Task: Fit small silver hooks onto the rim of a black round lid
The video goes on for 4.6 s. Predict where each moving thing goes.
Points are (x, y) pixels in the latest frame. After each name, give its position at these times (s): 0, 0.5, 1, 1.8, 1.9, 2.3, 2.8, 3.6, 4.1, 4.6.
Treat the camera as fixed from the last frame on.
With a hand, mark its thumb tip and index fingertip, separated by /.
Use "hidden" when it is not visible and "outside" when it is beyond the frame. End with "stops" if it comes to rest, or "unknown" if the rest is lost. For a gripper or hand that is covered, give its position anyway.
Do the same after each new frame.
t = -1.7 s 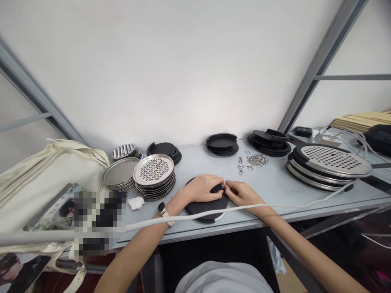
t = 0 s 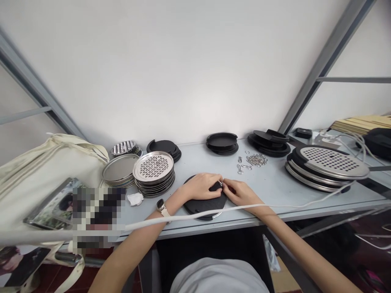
right hand: (224, 186)/(225, 193) (224, 186)/(223, 192) (223, 185)/(223, 192) (224, 188)/(226, 193) (225, 189)/(228, 194) (225, 189)/(231, 195) (225, 190)/(232, 196) (225, 190)/(231, 197) (226, 188)/(233, 197) (225, 187)/(230, 195)

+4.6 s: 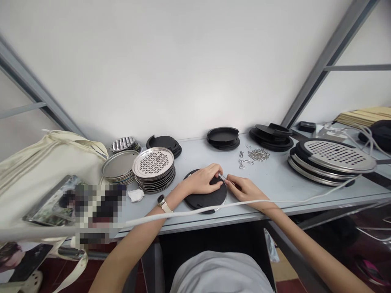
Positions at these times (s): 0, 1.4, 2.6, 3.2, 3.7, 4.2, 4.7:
left hand: (222, 184)/(223, 177) (223, 184)/(224, 180) (222, 184)/(228, 173) stops

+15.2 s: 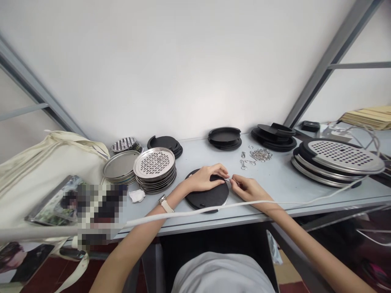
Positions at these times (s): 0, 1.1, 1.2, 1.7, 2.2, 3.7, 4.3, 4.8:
right hand: (231, 183)/(238, 191) (228, 183)/(226, 188) (228, 183)/(228, 189) (228, 182)/(233, 190) (231, 180)/(237, 188) (228, 183)/(233, 190) (230, 182)/(234, 188) (236, 176)/(233, 177)

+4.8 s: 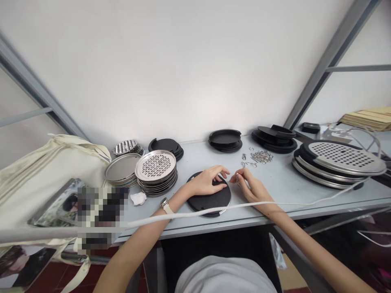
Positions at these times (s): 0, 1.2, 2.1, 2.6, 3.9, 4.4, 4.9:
left hand: (225, 187)/(231, 176) (230, 185)/(234, 178) (224, 177)/(229, 175) (227, 189)/(218, 189) (226, 189)/(231, 183) stops
right hand: (238, 178)/(234, 179) (236, 177)/(239, 178) (231, 184)/(232, 187) (230, 185)/(235, 194) stops

